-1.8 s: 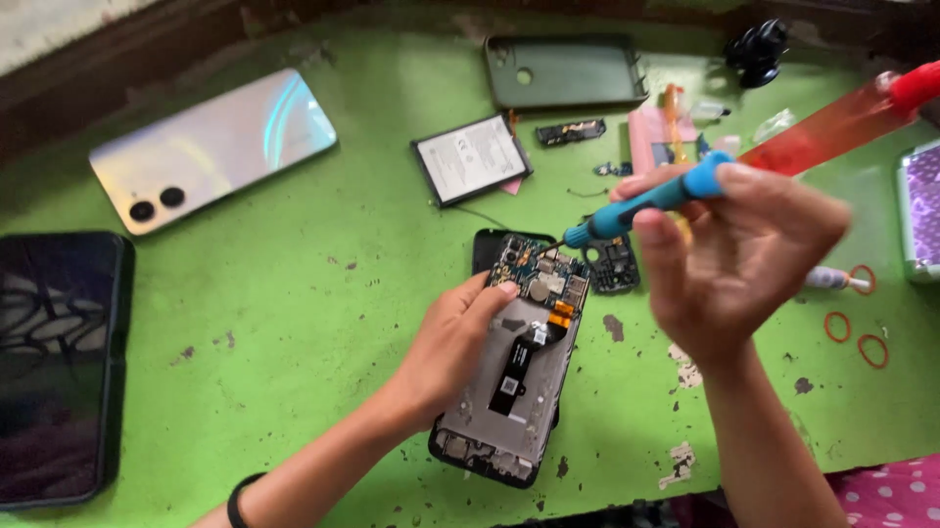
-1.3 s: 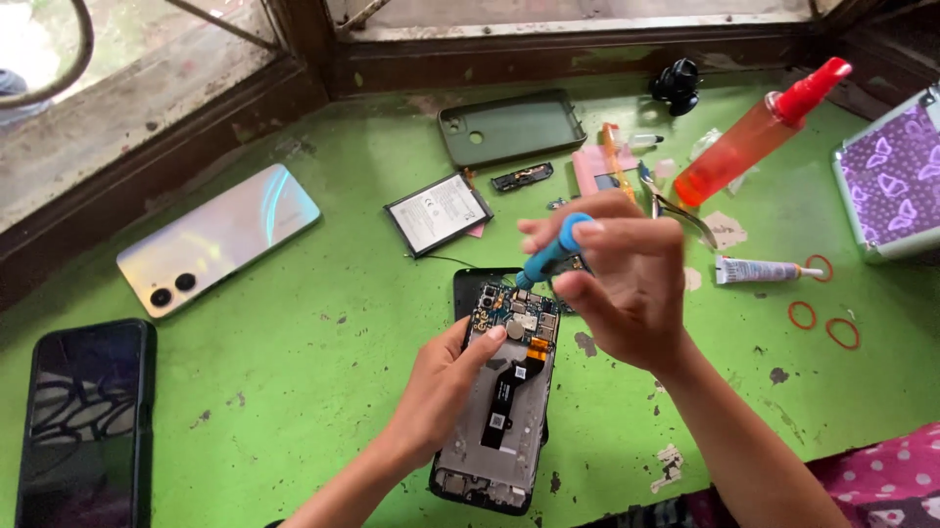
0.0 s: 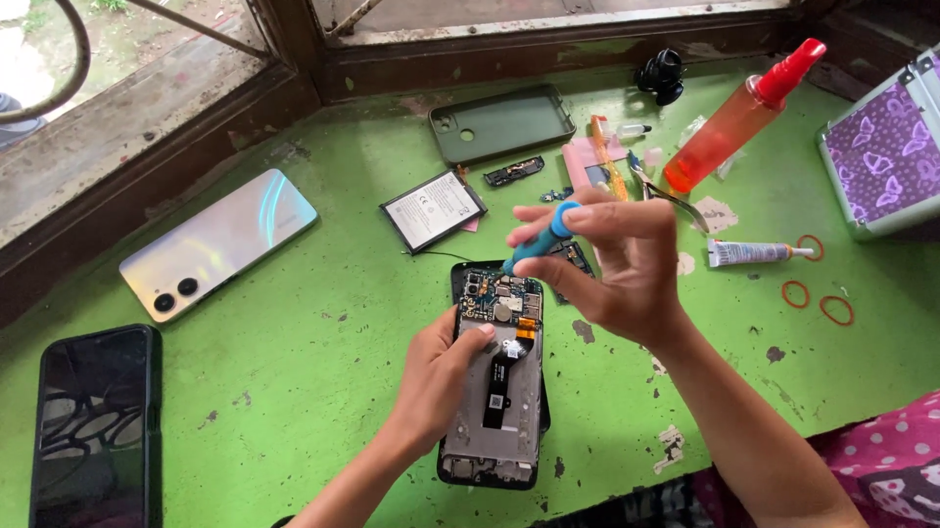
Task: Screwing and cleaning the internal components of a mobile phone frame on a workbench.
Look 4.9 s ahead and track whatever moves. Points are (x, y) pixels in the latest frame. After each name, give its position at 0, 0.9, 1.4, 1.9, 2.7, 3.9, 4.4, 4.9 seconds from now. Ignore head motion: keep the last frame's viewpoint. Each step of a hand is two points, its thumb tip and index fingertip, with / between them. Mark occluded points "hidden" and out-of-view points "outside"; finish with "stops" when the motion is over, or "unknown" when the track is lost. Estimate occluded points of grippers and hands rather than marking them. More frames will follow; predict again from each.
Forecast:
blue precision screwdriver: (535, 248) (550, 226) (555, 225) (556, 228) (558, 226) (561, 231) (559, 239) (559, 249)
phone frame with circuit board: (495, 378) (485, 367) (484, 367) (481, 366) (482, 364) (486, 368) stops
left hand: (488, 326)/(498, 335) (479, 320)/(477, 328) (480, 318)/(482, 329) (474, 317)/(481, 323) (477, 315)/(482, 322) (482, 320)/(486, 330) (477, 315)/(483, 324) (482, 322)/(484, 339)
right hand: (521, 273)/(581, 224) (547, 244)/(605, 208) (565, 234)/(607, 209) (542, 266)/(616, 202) (559, 241)/(620, 208) (556, 246)/(621, 212) (585, 238)/(633, 230) (537, 280)/(629, 232)

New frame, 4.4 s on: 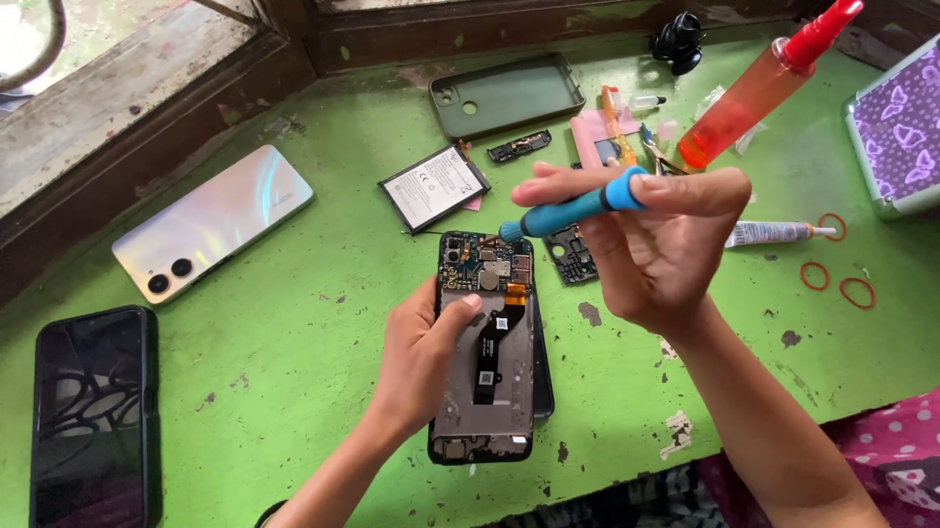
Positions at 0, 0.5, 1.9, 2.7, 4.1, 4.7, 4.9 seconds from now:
blue precision screwdriver: (561, 214) (560, 225) (547, 236) (557, 218) (551, 221) (603, 176) (657, 126)
phone frame with circuit board: (483, 348) (489, 353) (491, 356) (484, 350) (484, 352) (470, 335) (461, 323)
left hand: (476, 297)/(483, 306) (481, 304)/(484, 321) (487, 308)/(495, 314) (478, 298)/(477, 314) (479, 303)/(485, 306) (460, 298)/(466, 304) (444, 282)/(453, 284)
right hand: (590, 213)/(644, 203) (538, 259)/(640, 205) (532, 258)/(604, 219) (559, 232)/(632, 199) (540, 244)/(628, 194) (594, 159)/(739, 99) (638, 107)/(715, 60)

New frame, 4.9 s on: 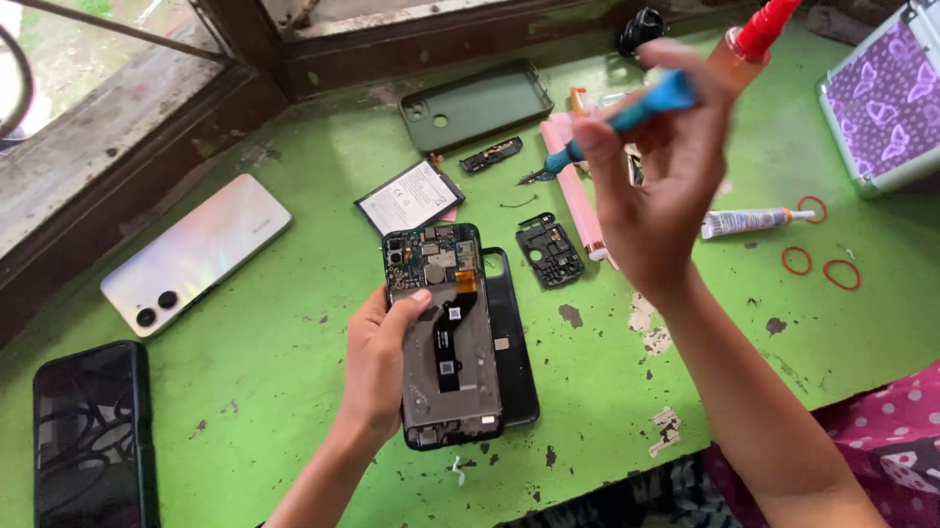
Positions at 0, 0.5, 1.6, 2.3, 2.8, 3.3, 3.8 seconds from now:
blue precision screwdriver: (609, 131) (530, 160) (506, 224) stops
phone frame with circuit board: (442, 336) (413, 317) (409, 308) (446, 333) (454, 337) (456, 340) (449, 332)
pink pen-shaped tool with lighted tip: (573, 191) (573, 191) (573, 191) (592, 133) (587, 106) (568, 134) (623, 127)
left hand: (422, 296)/(432, 297) (376, 280)/(404, 273) (362, 264)/(396, 266) (415, 298)/(431, 287) (438, 295)/(453, 302) (437, 298)/(465, 307) (423, 298)/(469, 289)
right hand: (582, 117)/(646, 67) (509, 159)/(524, 119) (596, 156)/(585, 152) (592, 178)/(596, 127) (593, 138)/(555, 161) (574, 162)/(548, 173) (580, 174)/(563, 166)

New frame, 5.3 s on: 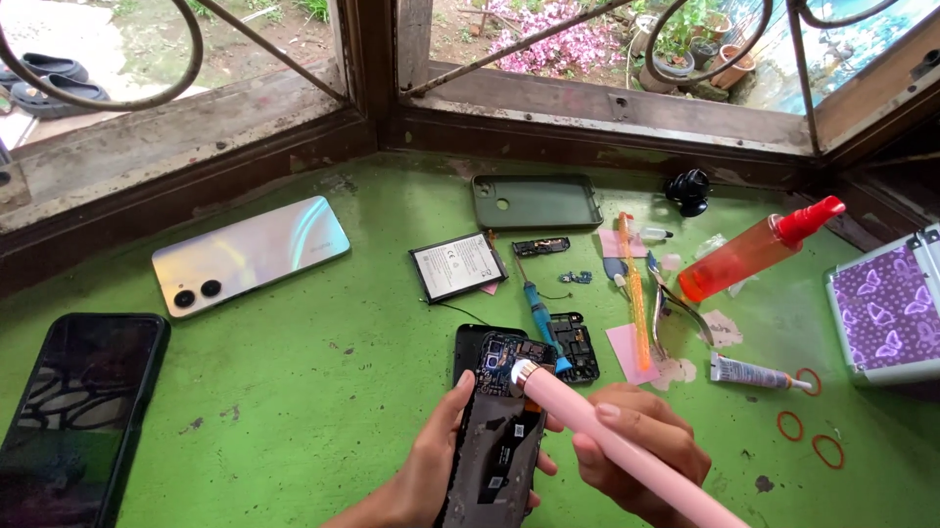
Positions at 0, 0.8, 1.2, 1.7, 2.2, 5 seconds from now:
phone frame with circuit board: (499, 437) (499, 447) (502, 446) (502, 442) (476, 417) (487, 432)
pink pen-shaped tool with lighted tip: (646, 461) (662, 457) (685, 454) (708, 409) (666, 322) (635, 329)
left hand: (467, 375)/(554, 423) (486, 380)/(560, 417) (486, 381)/(561, 408) (468, 364)/(559, 387) (436, 359)/(430, 347) unknown
right hand: (576, 442)/(606, 414) (593, 429)/(624, 405) (603, 423)/(637, 399) (646, 404)/(646, 364) (608, 333)/(608, 315) (575, 344)/(573, 334)

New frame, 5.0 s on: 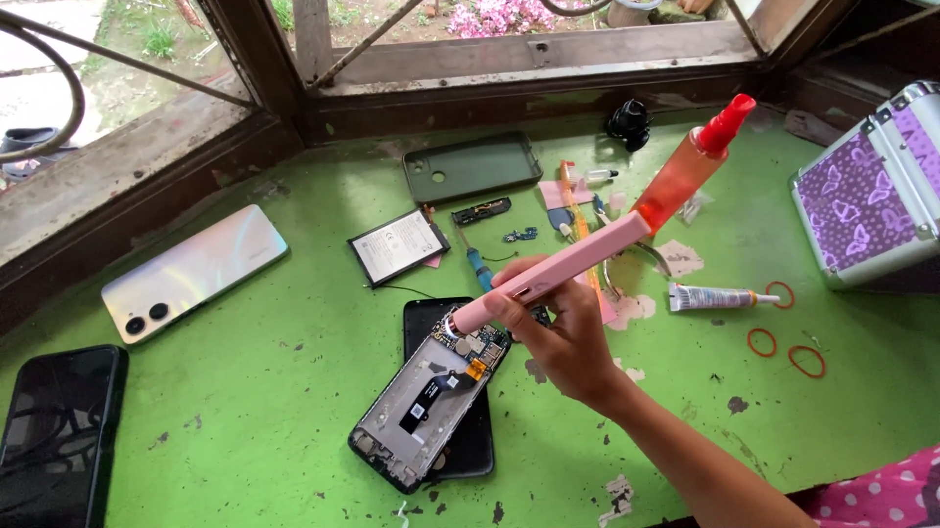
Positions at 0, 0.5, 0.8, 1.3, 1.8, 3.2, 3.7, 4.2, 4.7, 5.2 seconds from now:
phone frame with circuit board: (430, 399) (430, 399) (430, 399) (430, 399) (427, 390) (427, 340) (434, 351) (435, 353) stops
pink pen-shaped tool with lighted tip: (551, 273) (551, 271) (551, 271) (567, 244) (559, 247) (574, 331) (585, 303) (583, 315) (568, 316) (572, 317)
right hand: (491, 299)/(494, 290) (492, 298)/(496, 288) (493, 299)/(497, 288) (524, 263)/(519, 268) (514, 274)/(510, 269) (512, 327)/(523, 302) (522, 309)/(529, 289) (518, 320)/(527, 297) (506, 330)/(515, 301) (505, 327)/(519, 293)

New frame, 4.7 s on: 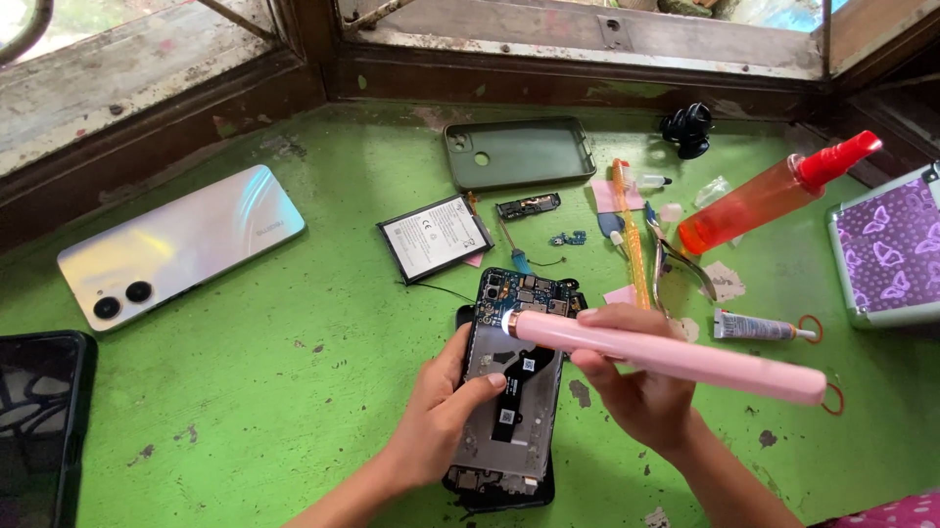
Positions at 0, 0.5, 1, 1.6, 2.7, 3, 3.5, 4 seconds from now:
phone frame with circuit board: (511, 381) (510, 383) (512, 384) (516, 389) stops
pink pen-shaped tool with lighted tip: (664, 353) (671, 356) (669, 359) (681, 370) (704, 346) (723, 340) (707, 357) (729, 343)
left hand: (501, 375)/(514, 351) (501, 375)/(514, 348) (505, 379)/(517, 350) (515, 387)/(523, 362) (519, 392)/(526, 367) stops
right hand: (585, 357)/(595, 325) (585, 355)/(602, 317) (582, 365)/(597, 325) (598, 373)/(608, 336) (619, 341)/(631, 306) (635, 330)/(647, 300) (621, 345)/(632, 316) (637, 329)/(646, 306)

